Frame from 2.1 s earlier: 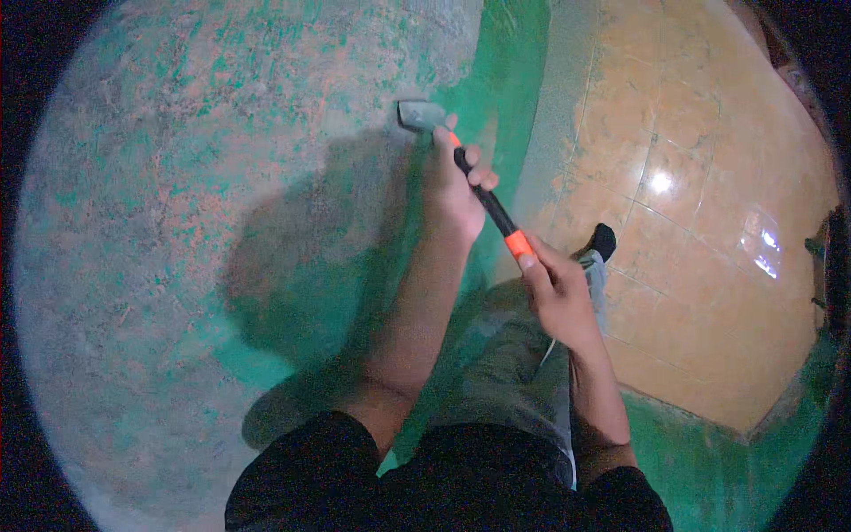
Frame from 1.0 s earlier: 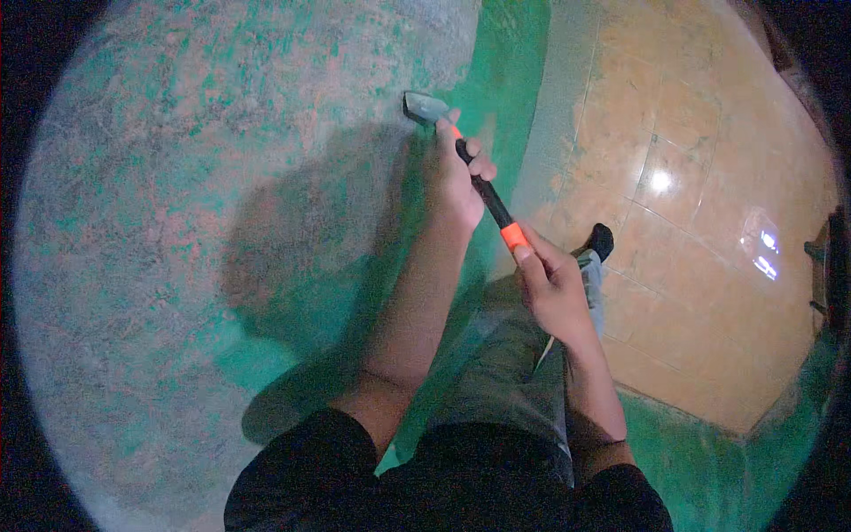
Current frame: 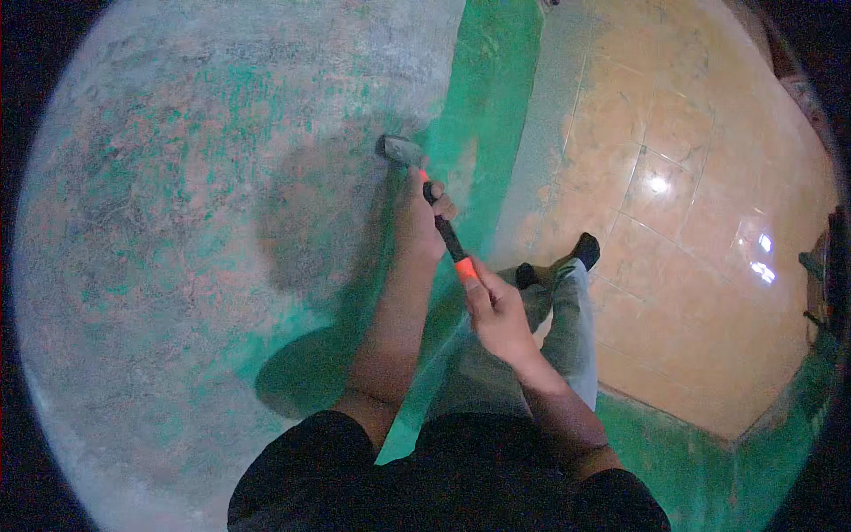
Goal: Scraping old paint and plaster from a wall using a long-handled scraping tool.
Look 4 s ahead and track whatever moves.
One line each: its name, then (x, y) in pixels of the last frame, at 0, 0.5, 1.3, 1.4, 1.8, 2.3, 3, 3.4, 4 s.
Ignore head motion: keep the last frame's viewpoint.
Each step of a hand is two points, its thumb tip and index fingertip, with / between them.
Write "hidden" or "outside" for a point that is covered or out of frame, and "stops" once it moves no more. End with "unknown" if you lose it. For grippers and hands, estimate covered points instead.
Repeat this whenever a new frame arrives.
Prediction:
orange and black long-handled scraper: (443, 223) (442, 224) (445, 220) (443, 219) (441, 215) (445, 204) (460, 200) (462, 200) (466, 198)
left hand: (413, 166)/(429, 158) (416, 165)/(431, 159) (418, 162)/(438, 158) (416, 160)/(435, 157) (418, 154)/(438, 153) (425, 153)/(442, 151) (442, 145)/(456, 146) stops
right hand: (472, 282)/(470, 261) (473, 285)/(469, 263) (474, 286)/(472, 256) (472, 285)/(469, 256) (455, 278)/(455, 253) (463, 266)/(461, 243) (477, 250)/(474, 230) (479, 254)/(479, 232) (489, 250)/(484, 230)

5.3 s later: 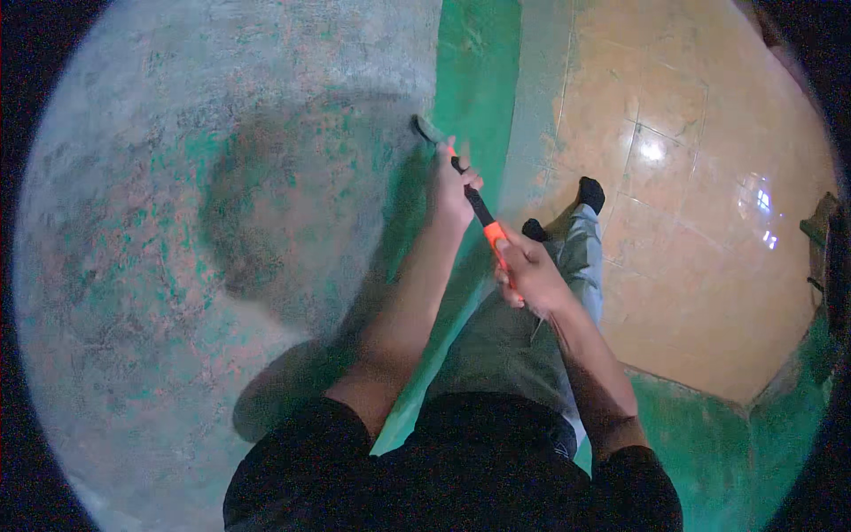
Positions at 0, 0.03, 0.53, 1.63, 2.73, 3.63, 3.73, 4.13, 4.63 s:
orange and black long-handled scraper: (473, 199) (474, 199) (464, 221) (482, 217) (477, 218) (480, 214) (479, 204) (479, 194) (480, 212)
right hand: (501, 243)/(493, 223) (501, 245)/(493, 226) (496, 263)/(489, 241) (510, 257)/(497, 243) (509, 258)/(507, 241) (511, 252)/(509, 234) (511, 248)/(510, 230) (511, 240)/(511, 222) (508, 250)/(507, 232)

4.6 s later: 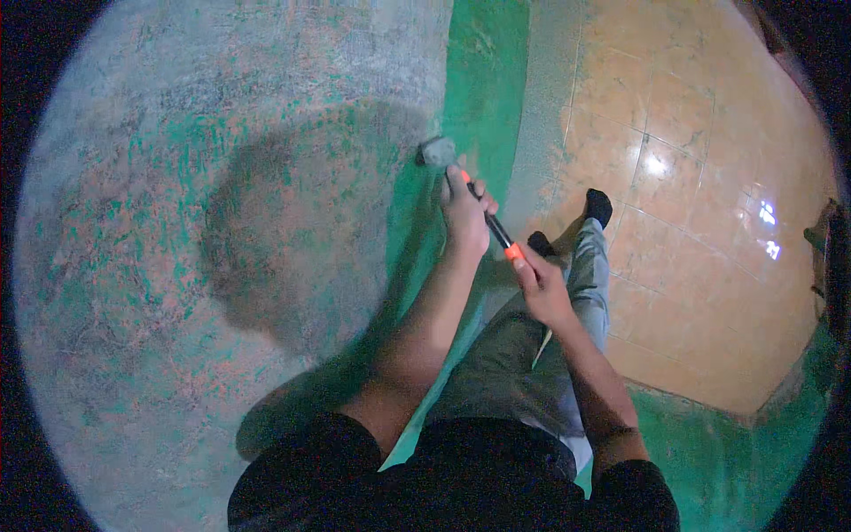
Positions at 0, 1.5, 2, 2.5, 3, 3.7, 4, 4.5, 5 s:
orange and black long-handled scraper: (489, 218) (483, 178) (478, 153) (473, 163) (468, 148) (472, 157) (474, 115) (476, 71) (501, 236)
left hand: (452, 163)/(467, 156) (447, 129)/(463, 125) (444, 110)/(459, 104) (436, 115)/(452, 107) (434, 94)/(450, 90) (434, 103)/(451, 101) (436, 63)/(451, 63) (436, 25)/(455, 25) (460, 189)/(485, 188)
right hand: (518, 258)/(517, 240) (511, 232)/(511, 212) (508, 211)/(504, 195) (506, 220)/(502, 202) (501, 201)/(495, 188) (510, 207)/(500, 195) (514, 164)/(504, 154) (508, 118)/(501, 111) (547, 281)/(543, 260)

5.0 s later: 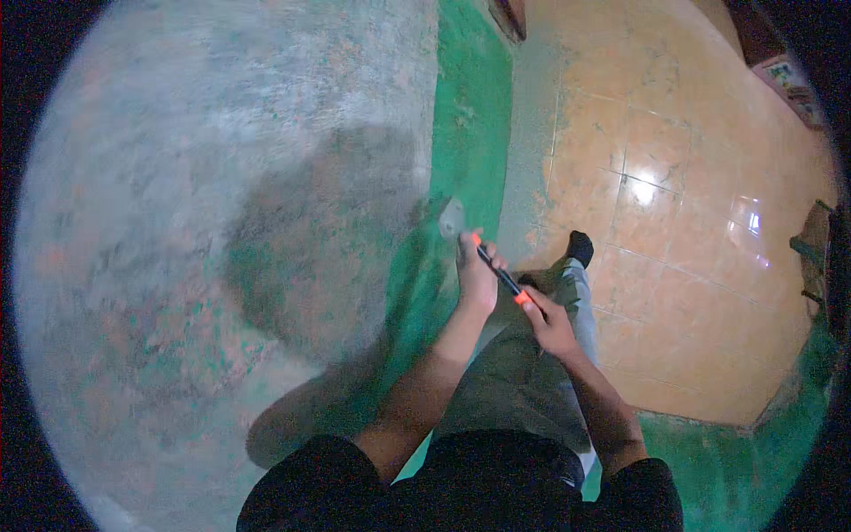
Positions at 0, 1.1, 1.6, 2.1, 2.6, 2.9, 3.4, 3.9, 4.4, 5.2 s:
orange and black long-handled scraper: (495, 267) (599, 338) (703, 272) hidden hidden outside outside outside (564, 12) (535, 34)
left hand: (465, 232)/(484, 230) (541, 297)/(582, 298) (638, 222)/(679, 207) unknown
right hand: (529, 303)/(528, 287) (647, 401)/(650, 367) (744, 355)/(739, 313) unknown

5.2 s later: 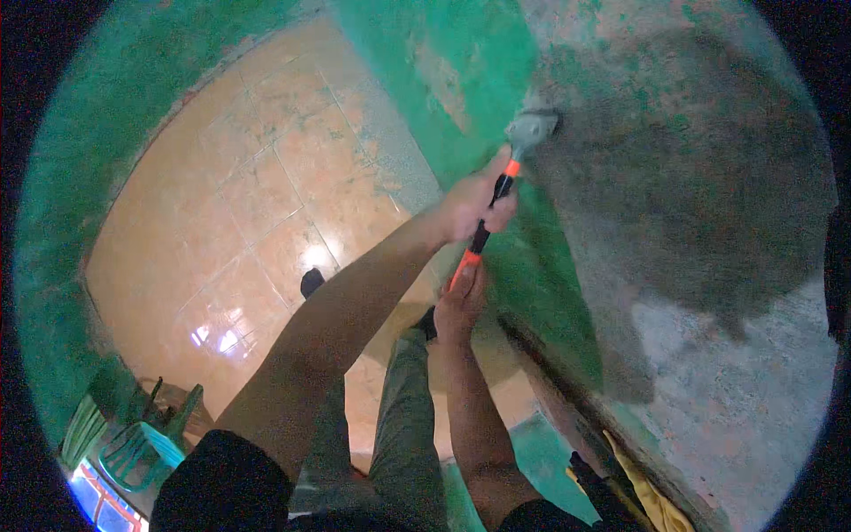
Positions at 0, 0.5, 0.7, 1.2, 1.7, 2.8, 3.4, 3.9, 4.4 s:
orange and black long-handled scraper: (491, 214) (490, 211) (478, 199) (485, 212) (480, 183) (500, 236) (489, 198) (413, 336) (266, 382)
left hand: (502, 148)/(505, 196) (505, 142)/(494, 196) (495, 138)/(483, 193) (502, 140)/(490, 197) (494, 122)/(486, 181) (513, 170)/(515, 223) (493, 134)/(501, 192) (402, 290)/(414, 330) (166, 303)/(226, 337)
right hand: (455, 267)/(468, 257) (453, 262)/(454, 251) (450, 254)/(455, 245) (454, 259)/(457, 249) (453, 250)/(463, 237) (474, 288)/(485, 278) (466, 262)/(474, 252) (414, 396)/(417, 384) (336, 458)/(343, 422)

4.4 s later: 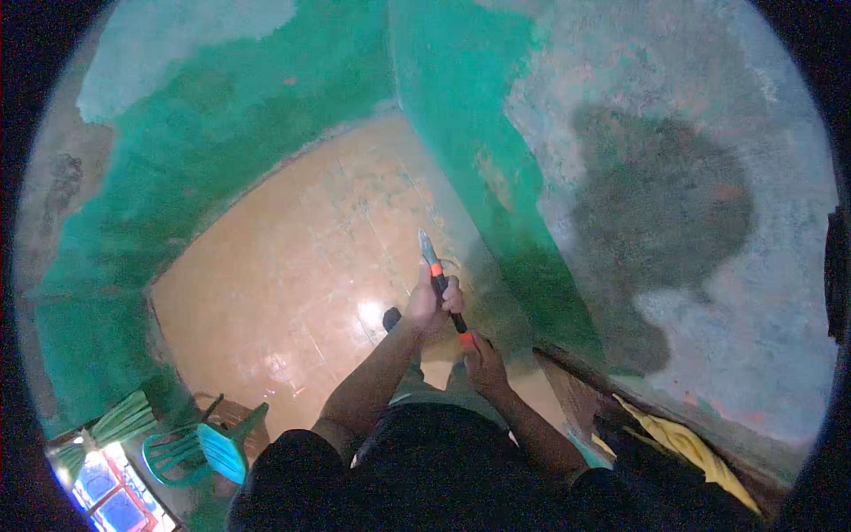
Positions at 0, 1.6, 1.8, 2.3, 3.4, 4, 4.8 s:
orange and black long-handled scraper: (449, 301) (495, 242) (520, 216) (527, 207) (476, 152) (453, 142) (441, 137)
left hand: (423, 261)/(454, 270) (462, 174)/(494, 206) (503, 145)/(525, 185) (520, 135)/(543, 177) (461, 97)/(494, 132) (446, 93)/(479, 122) (424, 82)/(455, 109)
right hand: (466, 352)/(467, 338) (500, 306)/(500, 292) (517, 286)/(514, 278) (520, 275)/(517, 271) (480, 225)/(490, 224) (460, 206)/(473, 203) (435, 189)/(448, 186)

